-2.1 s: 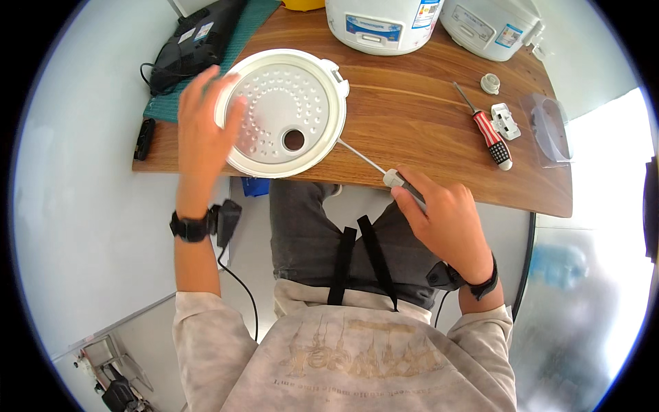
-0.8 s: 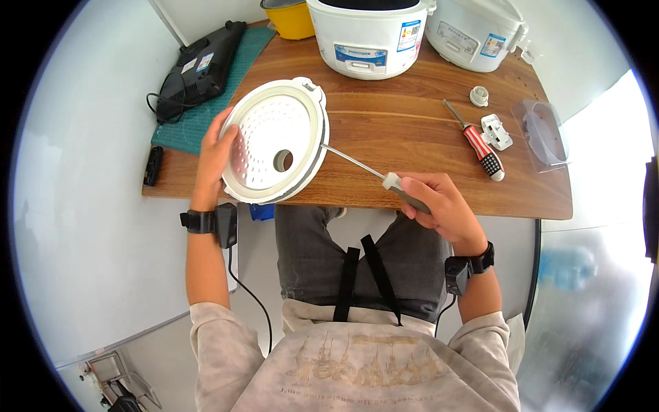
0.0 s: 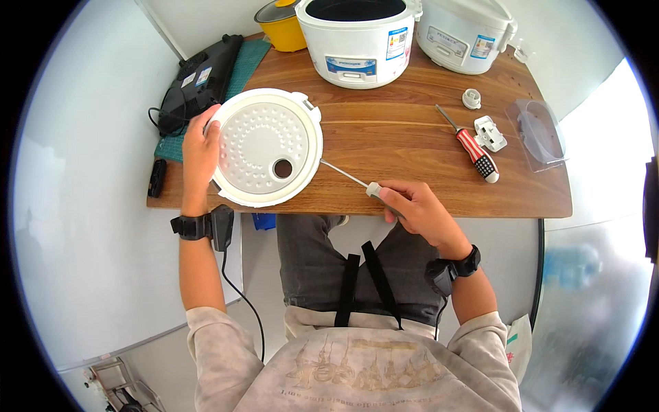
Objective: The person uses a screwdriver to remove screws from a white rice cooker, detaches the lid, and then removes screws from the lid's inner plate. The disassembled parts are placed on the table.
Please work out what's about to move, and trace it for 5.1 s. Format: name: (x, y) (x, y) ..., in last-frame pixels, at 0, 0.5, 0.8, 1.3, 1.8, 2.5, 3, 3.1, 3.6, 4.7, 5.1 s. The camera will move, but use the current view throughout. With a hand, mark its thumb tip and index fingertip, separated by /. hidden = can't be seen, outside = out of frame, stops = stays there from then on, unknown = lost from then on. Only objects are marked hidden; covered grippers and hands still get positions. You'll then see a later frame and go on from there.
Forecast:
grey-handled screwdriver: (371, 188) (370, 193) (367, 192) (394, 191) (495, 203) (499, 210) (489, 204) (488, 203) (481, 212) (484, 224) (496, 226)
round dimpled metal inner lid plate: (266, 147) (262, 147) (261, 143) (269, 127) (382, 143) (390, 173) (384, 144) (388, 155) (388, 159) (391, 155) (391, 155)
left hand: (214, 121)/(217, 107) (212, 114)/(217, 103) (212, 108)/(216, 98) (197, 101)/(200, 89) (328, 160)/(334, 135) (395, 229)/(419, 222) (375, 189)/(400, 178) (382, 197)/(408, 187) (377, 206)/(397, 194) (300, 201)/(304, 195) (297, 183)/(301, 180)
right hand: (381, 189)/(372, 195) (379, 197)/(373, 195) (375, 201)/(377, 189) (402, 202)/(400, 186) (500, 215)/(495, 199) (503, 221)/(500, 205) (494, 214)/(489, 198) (493, 213)/(488, 198) (485, 223)/(485, 206) (494, 233)/(499, 231) (506, 234)/(509, 230)

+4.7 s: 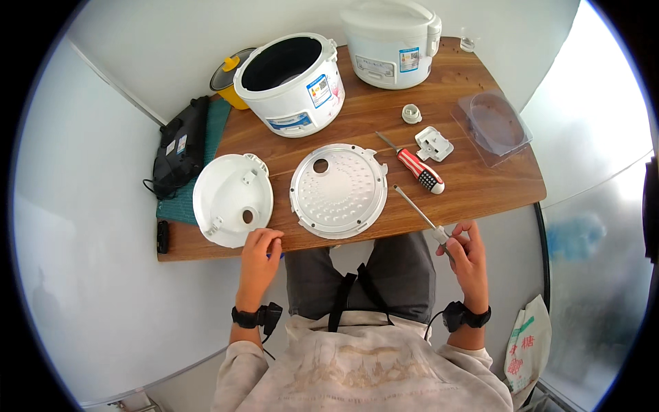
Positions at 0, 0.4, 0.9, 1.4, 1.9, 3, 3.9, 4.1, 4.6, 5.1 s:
grey-handled screwdriver: (439, 233) (454, 231) (463, 243) (436, 236) (453, 202) (319, 119) (308, 134) (300, 140) (304, 139) (307, 138)
left hand: (277, 241)/(279, 235) (273, 225)/(276, 222) (274, 210)/(277, 207) (292, 178)/(296, 172) (330, 170)/(328, 143) (326, 161)/(327, 147) (326, 160)/(327, 149) (326, 160)/(327, 148) (327, 160)/(326, 144) (327, 161)/(322, 144)
right hand: (450, 239)/(455, 236) (465, 236)/(469, 232) (470, 251)/(474, 249) (442, 253)/(452, 240) (470, 200)/(489, 183) (324, 106)/(324, 86) (313, 129)/(314, 110) (301, 142)/(304, 123) (303, 139)/(309, 122) (305, 136)/(318, 118)

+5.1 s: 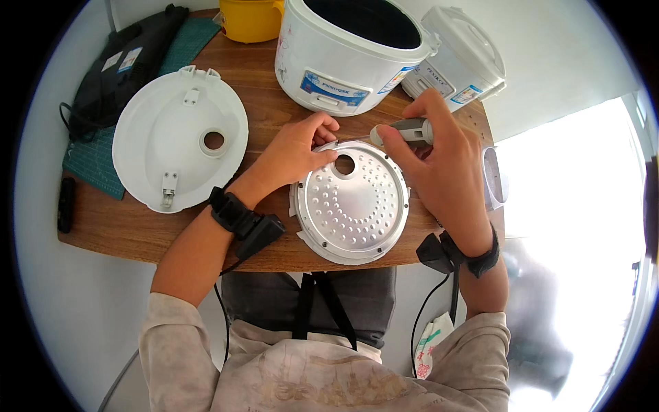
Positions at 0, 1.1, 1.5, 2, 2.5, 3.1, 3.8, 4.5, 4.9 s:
grey-handled screwdriver: (381, 134) (395, 120) (399, 116) (393, 111) (382, 106) (403, 133) (400, 148) (363, 158) (376, 149)
right hand: (381, 130)/(410, 117) (403, 106)/(424, 101) (408, 106)/(424, 97) (400, 84)/(425, 83) (384, 92)/(402, 68) (411, 132)/(430, 121) (407, 147)/(431, 141) (355, 158)/(380, 158) (377, 151)/(392, 136)

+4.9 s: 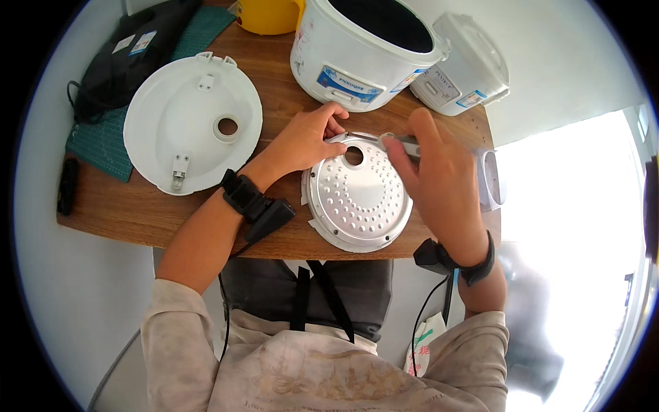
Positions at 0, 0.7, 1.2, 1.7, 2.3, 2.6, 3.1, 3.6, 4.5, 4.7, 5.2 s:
grey-handled screwdriver: (388, 142) (402, 134) (402, 120) (404, 120) (401, 109) (386, 103) (383, 97) (368, 101) (380, 111) (387, 109) (395, 107)
left hand: (343, 148)/(344, 120) (343, 151)/(341, 121) (344, 151)/(348, 133) (344, 152)/(349, 133) (345, 151)/(347, 137) (343, 150)/(345, 137) stops
right hand: (388, 145)/(403, 131) (416, 143)/(428, 125) (414, 101)/(428, 89) (411, 102)/(440, 109) (411, 99)/(432, 85) (386, 92)/(403, 75) (378, 82)/(399, 63) (365, 95)/(367, 76) (366, 125)/(372, 95) (374, 111)/(397, 96) (396, 102)/(411, 85)

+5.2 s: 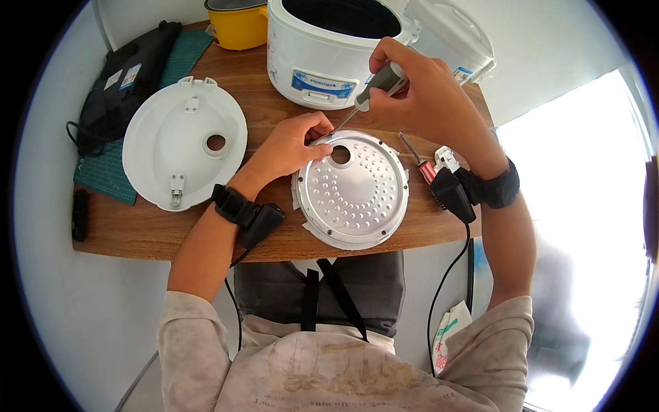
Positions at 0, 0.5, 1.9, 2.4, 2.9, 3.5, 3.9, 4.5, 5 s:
grey-handled screwdriver: (366, 99) (352, 97) (432, 134) (432, 136) (418, 128) (410, 117) (406, 110) stops
right hand: (365, 94)/(378, 74) (348, 93)/(364, 63) (448, 140)/(458, 122) (448, 142)/(456, 123) (423, 122)/(442, 109) (404, 103)/(424, 87) (410, 105)/(419, 79) (405, 86)/(423, 77) (416, 103)/(426, 87)

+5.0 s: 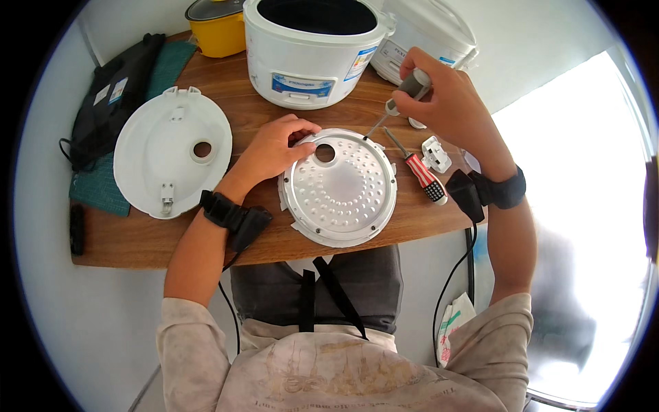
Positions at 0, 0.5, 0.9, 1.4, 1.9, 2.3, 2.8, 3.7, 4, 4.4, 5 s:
grey-handled screwdriver: (394, 105) (417, 120) (419, 122) (409, 121) (407, 121) (405, 119) (400, 112) (412, 116) (400, 125) (404, 112) (397, 107)
right hand: (398, 96)/(409, 79) (430, 116)/(438, 104) (432, 119)/(441, 108) (420, 118)/(432, 104) (417, 117)/(432, 104) (416, 114)/(429, 101) (393, 93)/(419, 92) (418, 97)/(432, 99) (403, 112)/(422, 109) (403, 90)/(428, 95) (396, 82)/(418, 82)

